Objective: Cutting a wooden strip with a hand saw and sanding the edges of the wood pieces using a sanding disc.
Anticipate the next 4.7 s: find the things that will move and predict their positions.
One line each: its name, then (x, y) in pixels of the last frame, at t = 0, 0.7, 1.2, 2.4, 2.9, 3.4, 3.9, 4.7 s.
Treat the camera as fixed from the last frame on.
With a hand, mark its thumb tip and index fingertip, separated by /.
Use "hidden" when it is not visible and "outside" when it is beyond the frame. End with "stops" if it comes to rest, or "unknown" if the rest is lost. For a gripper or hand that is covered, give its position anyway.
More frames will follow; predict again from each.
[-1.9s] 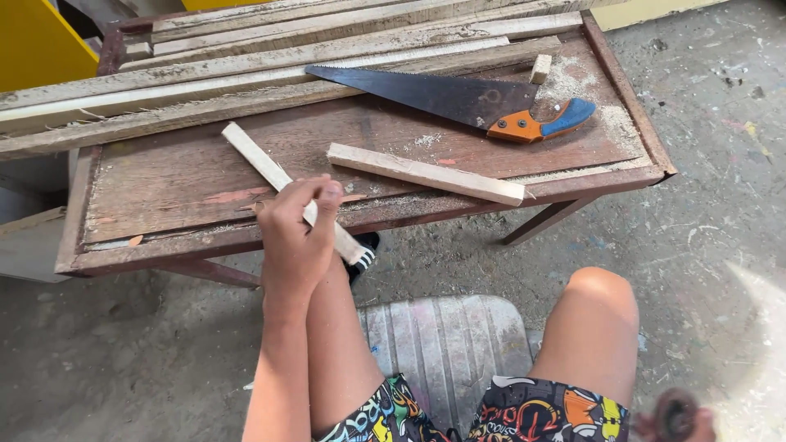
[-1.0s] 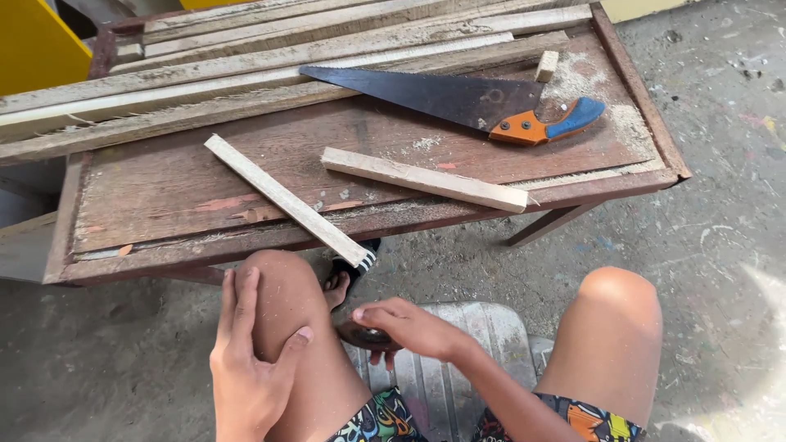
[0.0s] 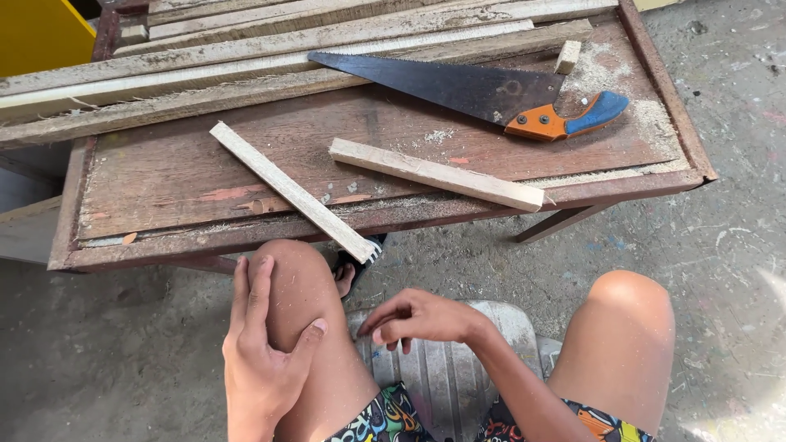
left hand: (319, 325)/(265, 259) (270, 355)/(294, 350) (279, 351)/(312, 363) (292, 344)/(309, 353) (320, 334)/(324, 346) (325, 342)/(325, 351) (315, 339)/(322, 353) (322, 343)/(329, 354)
right hand: (378, 338)/(357, 338) (368, 340)/(358, 344) (373, 335)/(363, 341) (371, 333)/(362, 322) outside/(342, 371) (360, 435)/(336, 367) (360, 438)/(336, 374) outside/(334, 375)

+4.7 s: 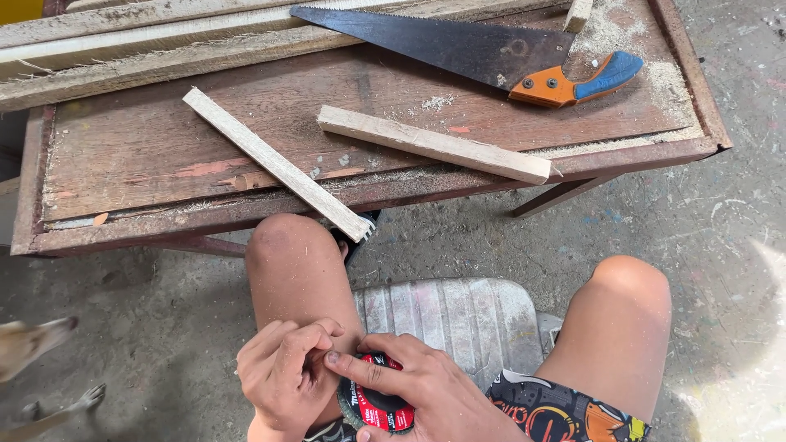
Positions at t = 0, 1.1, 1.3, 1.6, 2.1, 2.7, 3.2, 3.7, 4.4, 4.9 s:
short pale wooden strip: (276, 163) (276, 163) (276, 163) (276, 163) (276, 163) (310, 133) (418, 119) (444, 125) (450, 138) (436, 137)
round sanding disc with red label: (378, 394) (364, 411) (368, 391) (395, 281) (402, 96) (459, 58) (482, 49) (521, 35) (502, 49) (486, 55)
left hand: (316, 330)/(324, 341) (305, 350)/(320, 353) (293, 326)/(310, 336) (298, 300)/(308, 305) (294, 95)/(270, 78) (333, 92)/(340, 81) (458, 122)/(454, 110) (467, 134)/(446, 133) (470, 151)/(461, 147) (457, 149)/(441, 146)
right hand: (358, 436)/(330, 363) (353, 417)/(326, 369) (356, 409)/(336, 356) (386, 310)/(355, 261) (378, 98)/(385, 79) (484, 23)/(452, 15) (521, 21)/(457, 26) (515, 57)/(492, 15) (514, 81)/(477, 37) (500, 87)/(463, 46)

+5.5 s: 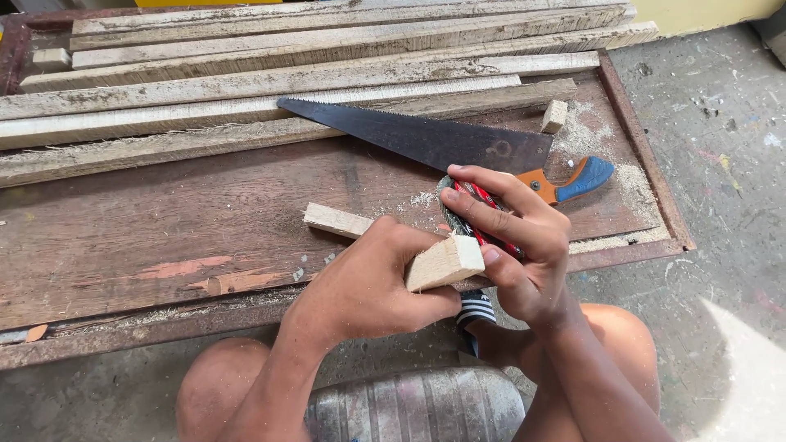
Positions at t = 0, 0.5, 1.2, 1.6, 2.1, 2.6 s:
short pale wooden strip: (426, 271) (428, 272) (385, 282) (387, 282) (406, 281) (460, 251)
round sanding disc with red label: (479, 221) (478, 222) (480, 219) (466, 224) (488, 213) (523, 212)
left hand: (441, 297)/(422, 295) (464, 294)/(440, 299) (403, 190)/(414, 246) (390, 183)/(421, 236) (430, 218)/(444, 226) (510, 240)/(480, 221)
right hand: (490, 246)/(448, 195) (491, 250)/(449, 195) (476, 219)/(458, 180) (460, 231)/(444, 191) (523, 216)/(470, 176) (548, 241)/(510, 180)

